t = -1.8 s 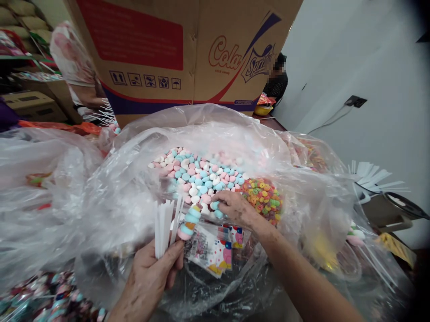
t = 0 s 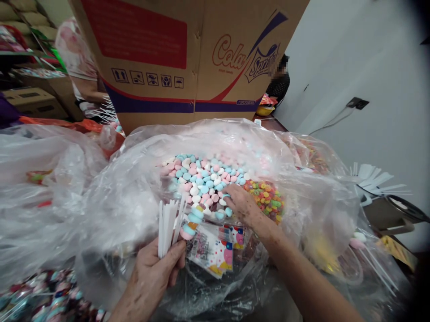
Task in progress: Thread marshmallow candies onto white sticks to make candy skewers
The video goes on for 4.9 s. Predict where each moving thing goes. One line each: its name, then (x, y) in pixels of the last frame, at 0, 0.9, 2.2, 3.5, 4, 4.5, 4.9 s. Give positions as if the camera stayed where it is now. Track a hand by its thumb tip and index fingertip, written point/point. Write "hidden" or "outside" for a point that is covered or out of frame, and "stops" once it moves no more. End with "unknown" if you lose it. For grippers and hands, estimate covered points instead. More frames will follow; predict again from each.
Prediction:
bundle of white sticks: (168, 228) (169, 228) (196, 227) hidden hidden (228, 203) (209, 238)
marshmallow candy skewer: (192, 223) (193, 224) (208, 225) hidden hidden hidden hidden
left hand: (188, 240)/(180, 263) (190, 241)/(182, 265) (201, 242)/(203, 243) unknown
right hand: (225, 197)/(220, 197) (225, 206)/(217, 204) (223, 210)/(217, 199) unknown

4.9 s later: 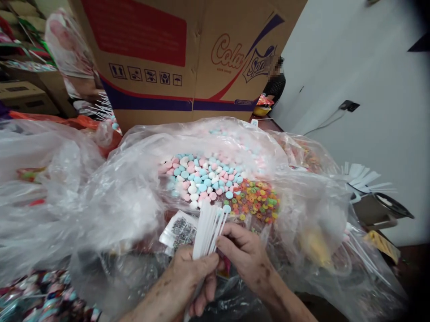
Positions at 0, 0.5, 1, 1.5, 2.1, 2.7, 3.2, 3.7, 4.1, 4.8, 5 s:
bundle of white sticks: (207, 234) (179, 226) (179, 222) (167, 221) (164, 220) (159, 220) (165, 223) (166, 224) (172, 224) (195, 227) (195, 227)
marshmallow candy skewer: hidden (203, 224) (199, 216) (193, 221) (189, 220) (184, 221) (191, 223) (192, 224) (196, 226) (205, 228) (206, 229)
left hand: (221, 246)/(221, 268) (208, 233)/(205, 240) (212, 226)/(205, 241) (192, 231)/(187, 245) (191, 230)/(184, 251) (187, 231)/(181, 253) (192, 234)/(185, 254) (192, 234)/(185, 255) (194, 237)/(190, 255) (200, 240)/(195, 256) (198, 239)/(195, 256)
right hand: (219, 236)/(218, 246) (239, 226)/(236, 223) (217, 272)/(214, 236) (221, 195)/(218, 199) (216, 201)/(215, 204) (229, 196)/(224, 198) (217, 198)/(214, 200) (218, 202)/(215, 205) (217, 199)/(211, 202) (227, 199)/(225, 196) (227, 200)/(223, 194)

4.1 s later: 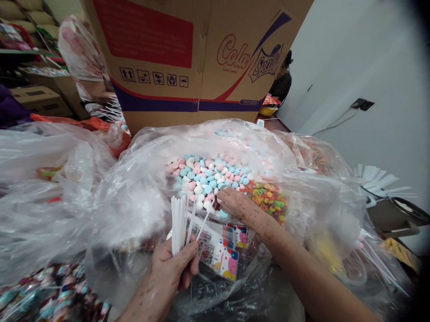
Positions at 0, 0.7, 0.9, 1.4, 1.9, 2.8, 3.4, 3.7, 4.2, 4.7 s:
bundle of white sticks: (179, 224) (201, 228) (201, 228) (203, 229) (202, 229) (189, 228) (186, 228) (187, 228) stops
marshmallow candy skewer: (202, 226) (211, 229) (211, 230) (213, 230) (212, 228) (207, 226) (204, 226) (206, 225) stops
pink marshmallow: hidden (232, 202) (231, 202) (227, 203) (214, 226) (207, 226) (204, 226) (206, 225) stops
left hand: (200, 238)/(196, 256) (206, 240)/(201, 257) (204, 239)/(201, 257) (207, 240)/(206, 257) (210, 239)/(207, 254) (206, 240)/(200, 256) (201, 240)/(203, 238) (203, 239)/(203, 237) (206, 241)/(206, 242) (205, 242)/(197, 264)
right hand: (222, 200)/(217, 203) (233, 201)/(231, 197) (233, 201)/(229, 196) (227, 204)/(222, 198) (226, 221)/(214, 212) (239, 207)/(234, 207) (239, 198)/(232, 199) (244, 208)/(237, 208) (238, 206)/(231, 207) (237, 195)/(232, 195)

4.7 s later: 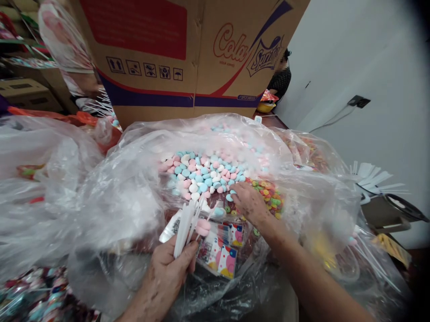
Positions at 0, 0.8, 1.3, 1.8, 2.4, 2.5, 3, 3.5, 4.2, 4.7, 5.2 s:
bundle of white sticks: (184, 228) (187, 229) (194, 231) (208, 229) (209, 230) (211, 232) (206, 229) (197, 225) (192, 228) (195, 231) (197, 233)
marshmallow candy skewer: (203, 227) (205, 229) (209, 231) (217, 233) (218, 232) (219, 234) (216, 231) (210, 225) (206, 228) (210, 231) (212, 233)
pink marshmallow: (203, 227) (205, 229) (209, 231) (217, 233) (218, 232) (219, 234) (216, 231) (210, 225) (206, 228) (210, 231) (212, 233)
blue marshmallow: hidden (230, 196) (230, 198) (234, 206) (230, 208) (229, 208) (229, 209) (238, 189) hidden hidden hidden
left hand: (200, 243)/(191, 265) (202, 244)/(196, 264) (201, 245)/(198, 264) (207, 241)/(211, 252) (209, 243)/(215, 250) (209, 243)/(217, 244) (208, 243)/(213, 248) (204, 238)/(202, 253) (200, 241)/(194, 265) (204, 245)/(196, 272) (204, 247)/(201, 263)
right hand: (233, 194)/(228, 193) (233, 195)/(229, 194) (233, 200)/(228, 198) (236, 207)/(234, 201) (232, 210)/(227, 202) (231, 212)/(225, 203) (230, 215)/(224, 202) (237, 193)/(230, 185) (231, 205)/(231, 212) (239, 203)/(238, 210) (241, 205)/(238, 210)

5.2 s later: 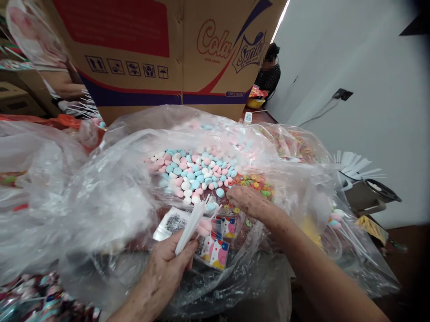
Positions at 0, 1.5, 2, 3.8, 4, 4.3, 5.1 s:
bundle of white sticks: (190, 227) (188, 224) (185, 224) (191, 225) (188, 223) (188, 222) (178, 226)
blue marshmallow: (220, 192) (220, 192) (221, 193) (213, 206) (210, 211) (210, 210) (207, 211)
left hand: (196, 241)/(195, 256) (195, 236)/(193, 255) (191, 235)/(194, 243) (196, 236)/(200, 239) (195, 236)/(197, 236) (200, 233)/(192, 254) (198, 237)/(187, 265)
right hand: (233, 199)/(231, 204) (226, 193)/(218, 189) (225, 195)/(219, 194) (216, 209)/(207, 201) (211, 216)/(202, 207) (217, 216)/(206, 202) (242, 207)/(243, 212)

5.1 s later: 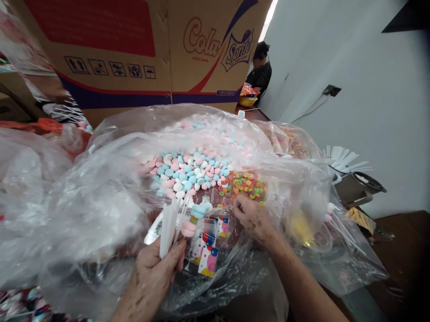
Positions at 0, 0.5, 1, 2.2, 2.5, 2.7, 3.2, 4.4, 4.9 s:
bundle of white sticks: (168, 229) (174, 230) (193, 231) (185, 233) (145, 230) (141, 231) (146, 231) (161, 231) (176, 229)
marshmallow candy skewer: (193, 222) (197, 223) (206, 226) (197, 231) (174, 218) (169, 221) (172, 220) (183, 224) (190, 224)
pink marshmallow: (189, 230) (192, 232) (202, 234) (194, 238) (169, 227) (165, 230) (168, 229) (179, 232) (184, 232)
blue marshmallow: (198, 212) (202, 214) (212, 218) (202, 227) (178, 210) (174, 212) (177, 212) (188, 215) (195, 216)
small gummy ring: hidden hidden (222, 203) (190, 203) (181, 202) (177, 205) (180, 204) (191, 208) (198, 209)
left hand: (189, 239)/(178, 268) (192, 243)/(181, 275) (195, 242)/(199, 251) (190, 244)/(190, 259) (171, 233)/(166, 254) (166, 238)/(160, 260) (169, 236)/(169, 232) (178, 238)/(171, 265) (182, 239)/(187, 235)
right hand: (235, 206)/(236, 211) (224, 203)/(221, 210) (221, 203)/(223, 201) (208, 224)/(202, 225) (220, 194)/(212, 196) (205, 204)/(199, 206) (217, 187)/(215, 194) (217, 194)/(211, 195) (212, 197)/(215, 191)

